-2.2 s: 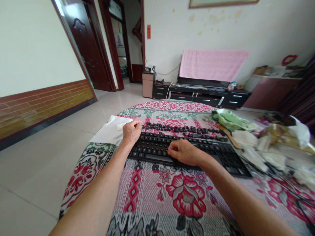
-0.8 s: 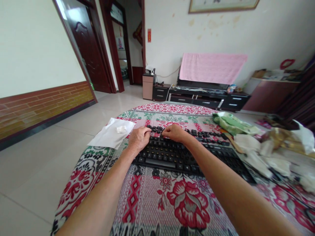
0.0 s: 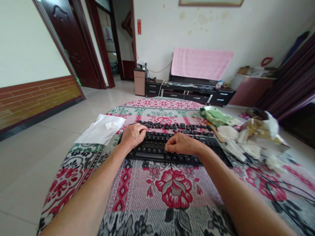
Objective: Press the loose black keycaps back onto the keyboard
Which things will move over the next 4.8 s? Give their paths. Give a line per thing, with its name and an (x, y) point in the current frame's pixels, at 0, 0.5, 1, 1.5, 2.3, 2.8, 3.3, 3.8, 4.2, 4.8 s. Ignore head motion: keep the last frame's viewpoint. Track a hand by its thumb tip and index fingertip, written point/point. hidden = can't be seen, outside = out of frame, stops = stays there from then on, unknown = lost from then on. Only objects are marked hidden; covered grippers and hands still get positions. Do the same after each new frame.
small black keycap: (165, 150) (164, 151) (164, 152) (164, 150) (163, 151) (163, 151) (163, 152) (164, 153) (164, 152) (164, 157)
left hand: (144, 130)/(147, 130) (144, 130)/(147, 130) (144, 131)/(147, 131) (141, 127)/(144, 126) (136, 124)/(138, 123) (135, 123)/(137, 123) (133, 122)/(135, 121) (138, 126)/(140, 125) (143, 133)/(147, 131) (141, 131)/(144, 131)

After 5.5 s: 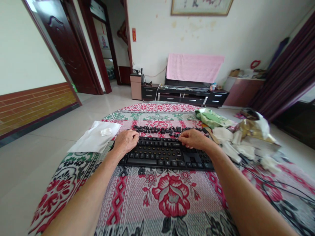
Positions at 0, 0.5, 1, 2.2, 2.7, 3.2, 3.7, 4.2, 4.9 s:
small black keycap: hidden hidden hidden hidden hidden (205, 136) (214, 141) (216, 152) (220, 160)
left hand: (137, 136)/(139, 137) (137, 135)/(139, 137) (137, 136)/(139, 137) (138, 136)/(139, 136) (137, 136)/(140, 135) (138, 136)/(140, 134) (159, 142)/(159, 138) (162, 143)/(161, 139) (162, 143)/(161, 139)
right hand: (180, 140)/(181, 144) (175, 132)/(173, 132) (174, 134)/(172, 135) (187, 130)/(183, 131) (216, 136)/(212, 133) (208, 137)/(205, 136) (217, 142)/(211, 142) (222, 156)/(214, 153) (225, 162)/(219, 161)

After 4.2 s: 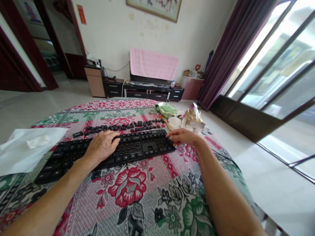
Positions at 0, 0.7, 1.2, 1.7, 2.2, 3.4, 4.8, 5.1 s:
small black keycap: (167, 136) (170, 143) (169, 142) (169, 142) (169, 142) (168, 132) (166, 142) (166, 143)
right hand: (171, 139)/(166, 138) (173, 143)/(170, 143) (171, 143)/(169, 143) (170, 142)/(169, 143) (171, 143)/(169, 144) (168, 134)/(167, 135) (170, 145)/(165, 143) (170, 145)/(166, 144)

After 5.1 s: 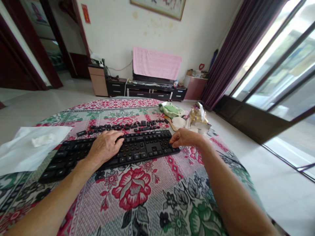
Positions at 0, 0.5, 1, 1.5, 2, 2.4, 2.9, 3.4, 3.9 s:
small black keycap: hidden hidden hidden (160, 127) (159, 127) (163, 127) (166, 131) (166, 140) (167, 144)
right hand: (175, 147)/(171, 145) (174, 144)/(171, 146) (174, 145)/(175, 146) (162, 126)/(160, 127) (161, 128)/(160, 129) (165, 128)/(162, 124) (168, 132)/(162, 129) (170, 142)/(165, 141) (170, 144)/(168, 146)

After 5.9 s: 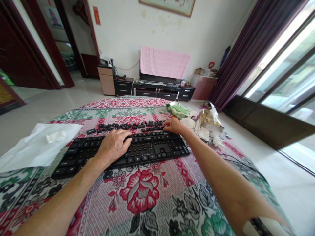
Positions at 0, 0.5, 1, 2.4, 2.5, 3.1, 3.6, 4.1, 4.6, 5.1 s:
small black keycap: (162, 127) (170, 133) (173, 146) (171, 146) (170, 145) (163, 137) (156, 137) (173, 143) (171, 147) (172, 147)
left hand: (131, 139)/(132, 136) (131, 138)/(132, 135) (131, 139)/(131, 135) (131, 138)/(132, 135) (131, 139)/(131, 135) (163, 141)/(164, 137) (157, 136)/(156, 135) (149, 132)/(150, 133) (139, 132)/(139, 133) (139, 132)/(139, 133)
right hand: (164, 129)/(162, 127) (174, 135)/(172, 135) (177, 149)/(174, 148) (176, 148)/(176, 150) (175, 147)/(176, 149) (165, 141)/(163, 141) (158, 139)/(155, 137) (178, 147)/(174, 146) (176, 150)/(172, 149) (176, 151)/(174, 149)

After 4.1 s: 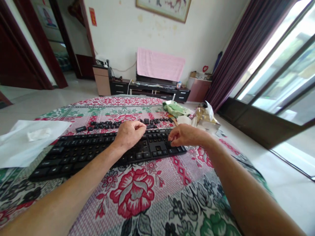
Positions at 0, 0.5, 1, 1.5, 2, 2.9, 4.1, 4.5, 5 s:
small black keycap: hidden hidden hidden hidden (155, 126) (158, 129) (156, 145) stops
left hand: (144, 129)/(145, 130) (133, 129)/(133, 131) (134, 129)/(134, 130) (134, 129)/(134, 130) (129, 128)/(129, 130) stops
right hand: (174, 144)/(171, 143) (172, 147)/(169, 146) (173, 148)/(170, 146) (171, 147)/(171, 147) (166, 131)/(164, 133) (161, 132)/(158, 130) (161, 148)/(159, 148) (160, 147)/(161, 147) (160, 147)/(161, 146)

